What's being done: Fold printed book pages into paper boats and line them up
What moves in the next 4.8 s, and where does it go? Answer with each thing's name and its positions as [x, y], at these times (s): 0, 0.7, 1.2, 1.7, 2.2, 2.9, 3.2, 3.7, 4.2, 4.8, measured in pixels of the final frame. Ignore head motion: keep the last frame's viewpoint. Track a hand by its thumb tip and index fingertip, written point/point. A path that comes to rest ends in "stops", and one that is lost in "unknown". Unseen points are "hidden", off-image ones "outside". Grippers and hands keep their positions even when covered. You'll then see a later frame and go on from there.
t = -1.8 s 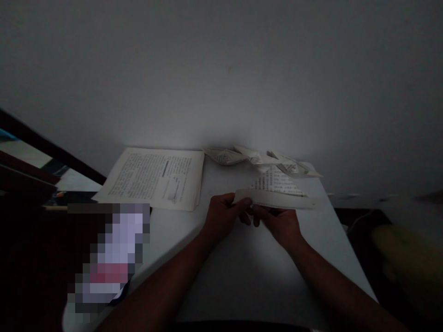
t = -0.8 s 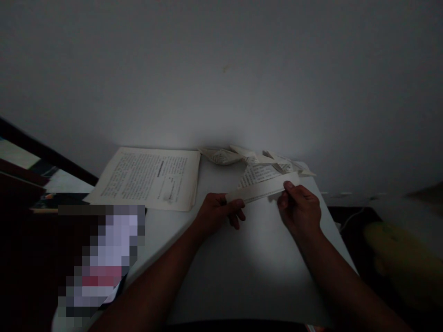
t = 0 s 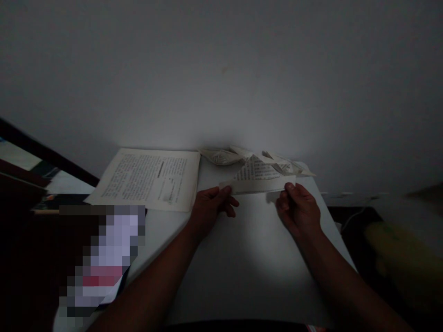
folded printed book page: [258, 176] [263, 198] [262, 204] [272, 187] [263, 172] [260, 173] [256, 177] [245, 192] [253, 225] [243, 241]
left hand: [231, 187]/[233, 198] [230, 198]/[230, 200] [238, 208]/[235, 196] [248, 214]/[241, 215] [253, 204]/[243, 209] [253, 209]/[247, 224] [252, 208]/[246, 225] [232, 191]/[231, 202] [242, 201]/[236, 216] [245, 203]/[240, 215]
right hand: [287, 186]/[290, 191] [290, 189]/[291, 186] [287, 186]/[292, 181] [298, 182]/[291, 181] [253, 202]/[255, 212] [253, 205]/[259, 216] [252, 204]/[258, 217] [245, 219]/[256, 229] [265, 197]/[257, 202] [256, 208]/[250, 215]

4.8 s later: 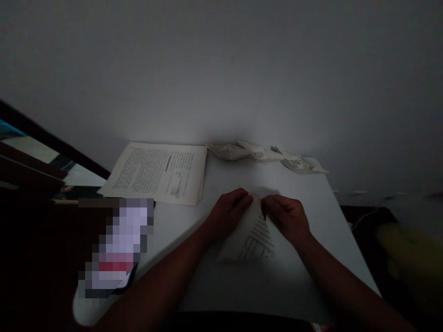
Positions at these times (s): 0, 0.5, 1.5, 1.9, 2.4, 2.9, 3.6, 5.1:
folded printed book page: [251, 236] [245, 245] [247, 245] [248, 235] [252, 214] [257, 209] [249, 196] [273, 212]
left hand: [253, 198]/[247, 210] [258, 210]/[255, 221] [258, 209]/[259, 210] [250, 198]/[251, 201] [231, 181]/[230, 182] [247, 198]/[245, 188] [250, 201]/[252, 183] [252, 197]/[254, 189]
right hand: [264, 203]/[258, 210] [262, 212]/[258, 216] [257, 211]/[260, 218] [255, 211]/[259, 218] [262, 200]/[263, 197] [269, 194]/[270, 190] [249, 219]/[254, 184] [271, 219]/[258, 226]

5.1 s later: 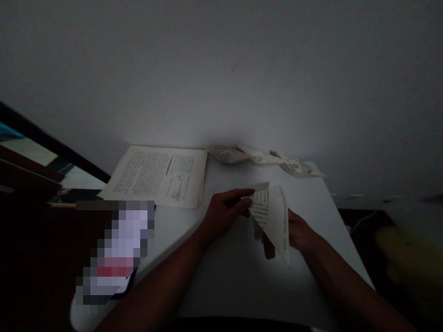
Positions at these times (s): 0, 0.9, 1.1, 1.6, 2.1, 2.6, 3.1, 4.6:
folded printed book page: [273, 216] [270, 222] [254, 200] [241, 197] stops
left hand: [252, 201]/[253, 193] [256, 203]/[258, 199] [236, 184]/[241, 191] [223, 177]/[232, 189] [228, 181]/[228, 196] [251, 201]/[250, 196] [246, 197]/[245, 191] [248, 201]/[246, 192]
right hand: [271, 222]/[258, 230] [266, 234]/[271, 253] [269, 232]/[251, 221] [270, 210]/[269, 208] [260, 212]/[258, 217] [262, 213]/[264, 215] [263, 209]/[260, 203] [262, 213]/[266, 210]

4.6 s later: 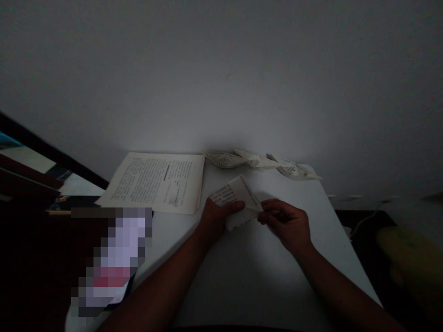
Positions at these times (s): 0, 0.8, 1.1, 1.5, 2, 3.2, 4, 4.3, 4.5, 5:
folded printed book page: [237, 201] [241, 203] [240, 204] [239, 201] [240, 204] [263, 264] [259, 262] [260, 263] [260, 256] [254, 229]
left hand: [245, 205]/[243, 196] [253, 210]/[249, 202] [252, 211]/[248, 202] [248, 207]/[247, 200] [251, 211]/[248, 202] [261, 238]/[260, 251] [263, 249]/[250, 243] [269, 261]/[246, 239] [257, 236]/[239, 232] [259, 229]/[255, 202]
right hand: [260, 217]/[264, 214] [262, 213]/[266, 218] [262, 213]/[268, 218] [262, 215]/[260, 211] [262, 211]/[262, 217] [264, 234]/[272, 237] [265, 234]/[271, 234] [264, 235]/[271, 234] [268, 231]/[275, 232] [270, 222]/[279, 228]

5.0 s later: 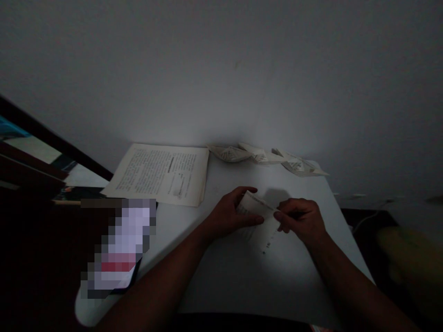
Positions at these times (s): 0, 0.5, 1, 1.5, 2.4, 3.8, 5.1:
folded printed book page: [258, 222] [252, 223] [252, 223] [253, 225] [255, 227] [257, 212] [264, 204]
left hand: [264, 222]/[259, 196] [256, 206]/[256, 212] [252, 199]/[247, 205] [251, 197]/[247, 203] [257, 207]/[253, 218] [256, 213]/[251, 215] [253, 213]/[262, 202]
right hand: [274, 216]/[283, 222] [270, 218]/[278, 226] [270, 216]/[280, 223] [270, 216]/[280, 222] [272, 213]/[281, 218] [276, 209]/[282, 216] [282, 199]/[291, 206]

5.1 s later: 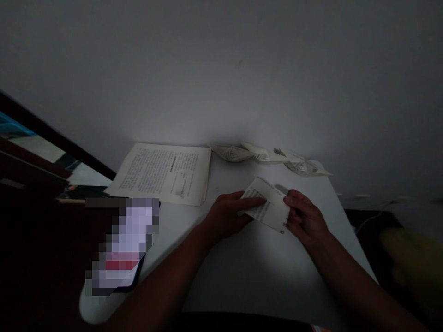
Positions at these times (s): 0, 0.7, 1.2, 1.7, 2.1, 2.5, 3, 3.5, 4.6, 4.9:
folded printed book page: [267, 204] [260, 194] [256, 191] [265, 188] [264, 189] [258, 201] [260, 205] [261, 209] stops
left hand: [255, 213]/[265, 202] [258, 208]/[262, 204] [252, 200]/[254, 203] [252, 197]/[256, 203] [254, 197]/[258, 202] [252, 196]/[249, 187] [265, 215]/[260, 205] [263, 210]/[260, 211] [260, 209]/[258, 210] [258, 207]/[257, 207]
right hand: [285, 199]/[294, 206] [280, 199]/[286, 207] [278, 208]/[279, 193] [282, 198]/[279, 199] [285, 197]/[284, 197] [280, 207]/[280, 209] [275, 214]/[274, 215] [274, 214]/[275, 217] [277, 214]/[277, 214] [276, 210]/[284, 202]

